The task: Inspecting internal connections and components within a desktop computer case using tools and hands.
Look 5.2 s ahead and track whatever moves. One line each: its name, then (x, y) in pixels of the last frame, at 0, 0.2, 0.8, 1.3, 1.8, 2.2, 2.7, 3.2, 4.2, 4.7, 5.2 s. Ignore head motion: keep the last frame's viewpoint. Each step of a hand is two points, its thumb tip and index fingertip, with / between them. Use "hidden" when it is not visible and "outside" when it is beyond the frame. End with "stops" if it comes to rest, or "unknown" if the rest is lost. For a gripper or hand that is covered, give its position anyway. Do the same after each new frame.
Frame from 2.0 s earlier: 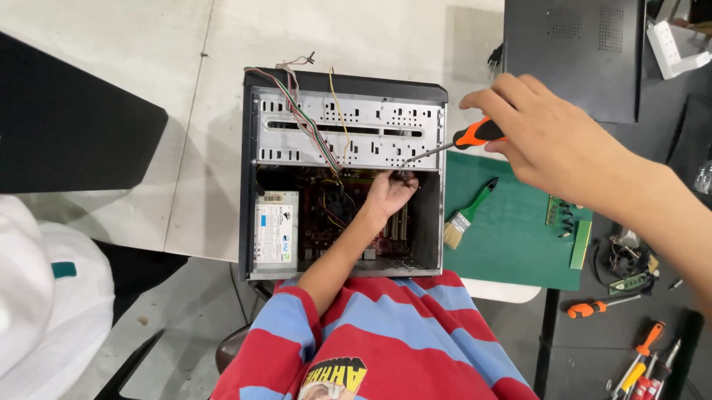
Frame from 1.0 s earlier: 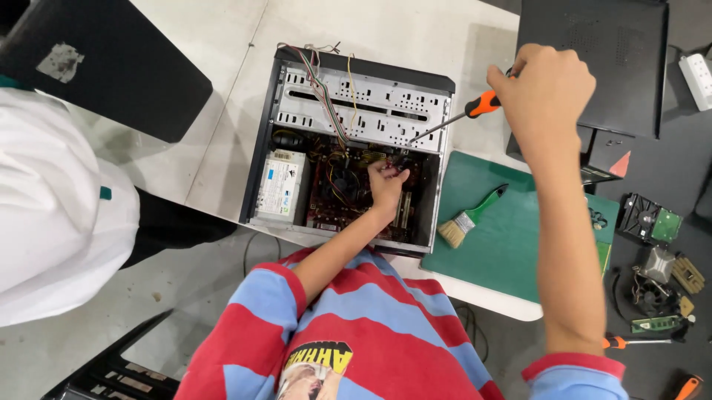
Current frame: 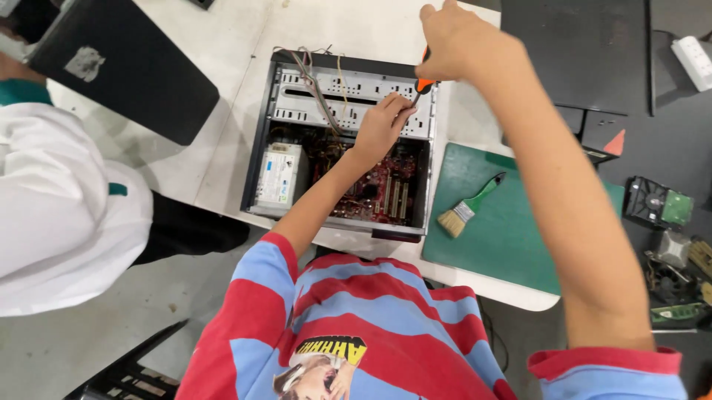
orange and black long screwdriver: (423, 84) (427, 85) (418, 82) (413, 73) (495, 161) (487, 242) (499, 200) (513, 189) stops
green-handled paintbrush: (469, 206) (469, 206) (469, 206) (469, 206) (469, 206) (469, 206) (469, 206) (469, 206) (476, 200) (516, 189) (475, 200)
coiled black data cable: (590, 210) (590, 210) (590, 210) (590, 210) (590, 210) (590, 210) (590, 210) (590, 210) (427, 201) (416, 196) (408, 194)
left hand: (414, 110)/(412, 108) (415, 112)/(413, 109) (416, 112)/(414, 107) (409, 109)/(415, 107) (385, 150)/(404, 162) (391, 148)/(396, 155) (377, 147)/(390, 156) (350, 168)/(356, 168) (441, 168)/(445, 170) (437, 168)/(435, 164) (445, 158)/(457, 168)
right hand: (421, 71)/(435, 38) (425, 68)/(437, 62) (422, 75)/(431, 53) (457, 48)/(439, 67) (528, 230)/(521, 232) (479, 285)/(480, 290) (451, 240)/(467, 248) (584, 230)/(593, 243) (453, 211)/(482, 203) (496, 178)/(520, 177) (468, 185)/(475, 190)

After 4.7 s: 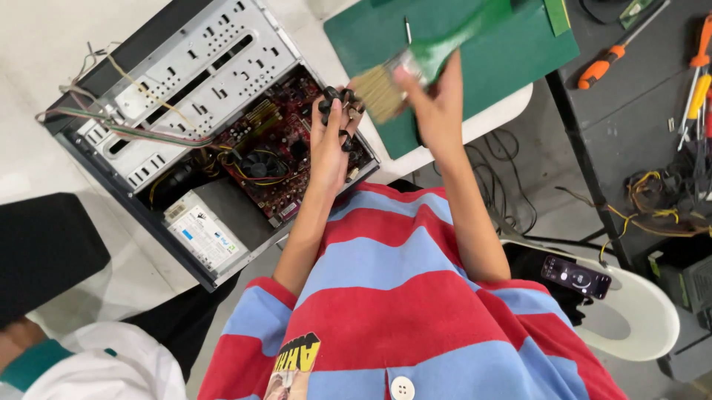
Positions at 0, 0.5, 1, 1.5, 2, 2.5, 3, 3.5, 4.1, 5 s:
green-handled paintbrush: (428, 58) (403, 108) (412, 107) (402, 187) (418, 209) (411, 170) (371, 175) (356, 169) (384, 135) (385, 224)
coiled black data cable: (342, 111) (329, 120) (322, 83) (343, 87) (337, 98) (366, 64) (359, 80) (313, 75) (321, 41) (249, 118)
left hand: (335, 104)/(330, 92) (332, 86)/(353, 80) (321, 72)/(348, 49) (297, 73)/(336, 67) (225, 119)/(268, 115) (287, 113)/(310, 105) (250, 162)/(273, 135) (180, 130)/(213, 116) (205, 170)/(165, 104) (150, 153)/(230, 69)
right hand: (400, 71)/(424, 43) (378, 110)/(390, 109) (375, 92)/(380, 93) (364, 167)/(379, 166) (360, 195)/(366, 189) (389, 147)/(386, 151) (359, 164)/(368, 159) (355, 170)/(355, 167) (389, 126)/(398, 115) (325, 214)/(311, 197)

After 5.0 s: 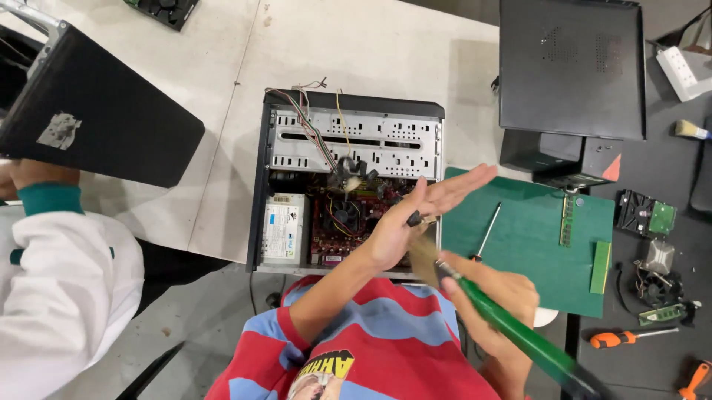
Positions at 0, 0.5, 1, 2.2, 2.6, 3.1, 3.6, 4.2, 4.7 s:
green-handled paintbrush: (495, 314) (539, 261) (533, 259) (448, 288) (479, 284) (512, 278) (513, 294) (513, 303) (482, 237)
coiled black data cable: (356, 176) (357, 194) (378, 174) (382, 205) (370, 248) (392, 208) (414, 232) (381, 241) (356, 227)
left hand: (424, 176)/(487, 171) (425, 207)/(469, 205) (425, 202)/(416, 212) (392, 257)/(387, 202) (376, 281)/(388, 217) (388, 241)/(389, 195) (406, 268)/(409, 204) (373, 269)/(399, 205) (346, 243)/(360, 192)
right hand: (449, 279)/(445, 262) (535, 244)/(517, 216) (493, 228)/(491, 211) (401, 264)/(391, 249) (422, 250)/(413, 233) (455, 240)/(448, 221) (453, 260)/(433, 247) (506, 260)/(506, 236) (467, 237)/(471, 244)

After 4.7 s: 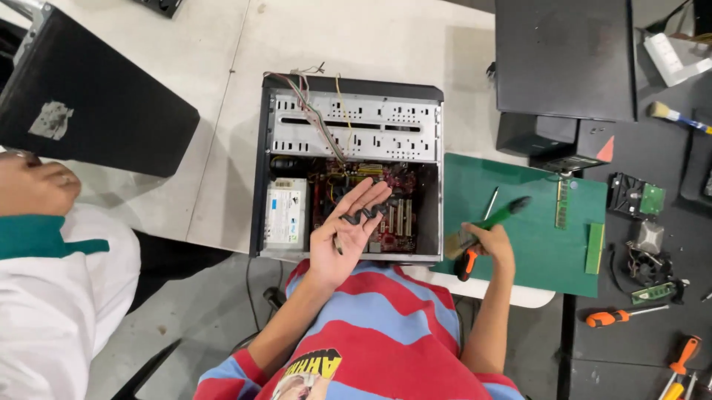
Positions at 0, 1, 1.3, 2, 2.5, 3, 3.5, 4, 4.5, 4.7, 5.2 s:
green-handled paintbrush: (485, 226) (477, 208) stops
coiled black data cable: (366, 213) (441, 220) (450, 221) (446, 231) (415, 218) (401, 204) (402, 187) (408, 181) (406, 182) (407, 182) (402, 186)
left hand: (356, 229)/(368, 178) (404, 222)/(404, 215) (419, 212)/(419, 195) (430, 224)/(433, 222) (400, 202)/(407, 204) (393, 193)/(394, 194) (395, 163)/(403, 175) stops
right hand: (468, 227)/(472, 234) (443, 218)/(442, 201) (452, 220)/(452, 202) (436, 222)/(429, 210) (409, 213)/(410, 195) (398, 202)/(402, 196) (405, 190)/(408, 184) (417, 181)/(418, 177) (414, 183)/(418, 174) stops

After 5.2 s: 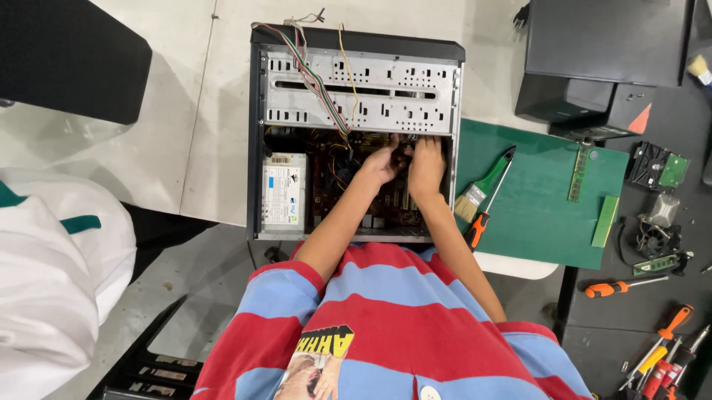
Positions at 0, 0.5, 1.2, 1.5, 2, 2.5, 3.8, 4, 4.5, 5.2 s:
coiled black data cable: (405, 151) (395, 164) (405, 167) (408, 158) (409, 164) (407, 153) (412, 150) (409, 152) (402, 152) (402, 152)
left hand: (399, 128)/(404, 142) (397, 148)/(398, 159) (412, 180)/(407, 165) (413, 159)/(405, 152) (418, 166)/(406, 163) (398, 144)/(396, 148) (416, 144)/(395, 138) (415, 151)/(393, 141) (405, 160)/(390, 136) (423, 145)/(405, 138)
right hand: (417, 154)/(420, 144) (417, 189)/(433, 145) (413, 187)/(416, 181) (422, 197)/(436, 163) (412, 165)/(411, 158) (421, 152)/(426, 144) (420, 145)/(431, 144) (420, 148)/(431, 147) (418, 155)/(422, 152) (409, 158)/(411, 148)

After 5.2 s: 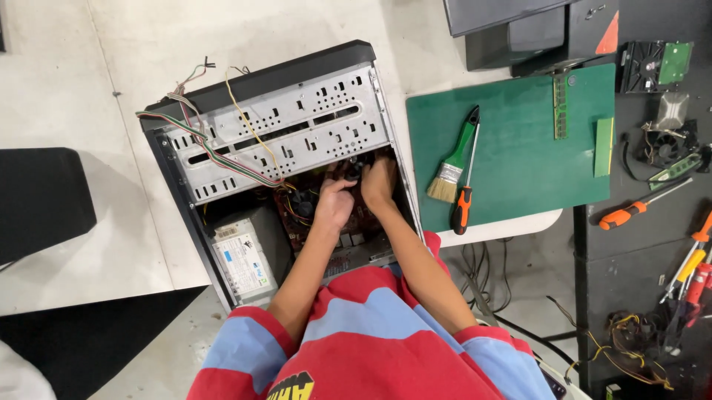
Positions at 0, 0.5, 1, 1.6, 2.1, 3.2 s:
left hand: (363, 172)/(344, 167) (361, 171)/(343, 154) (363, 173)/(350, 157) (361, 175)/(352, 166) (364, 166)/(340, 164) (339, 174)/(342, 174)
right hand: (368, 164)/(368, 150) (368, 160)/(370, 151) (373, 153)/(372, 149) (376, 156)/(373, 158) (370, 140)/(362, 141) (370, 161)/(374, 168)

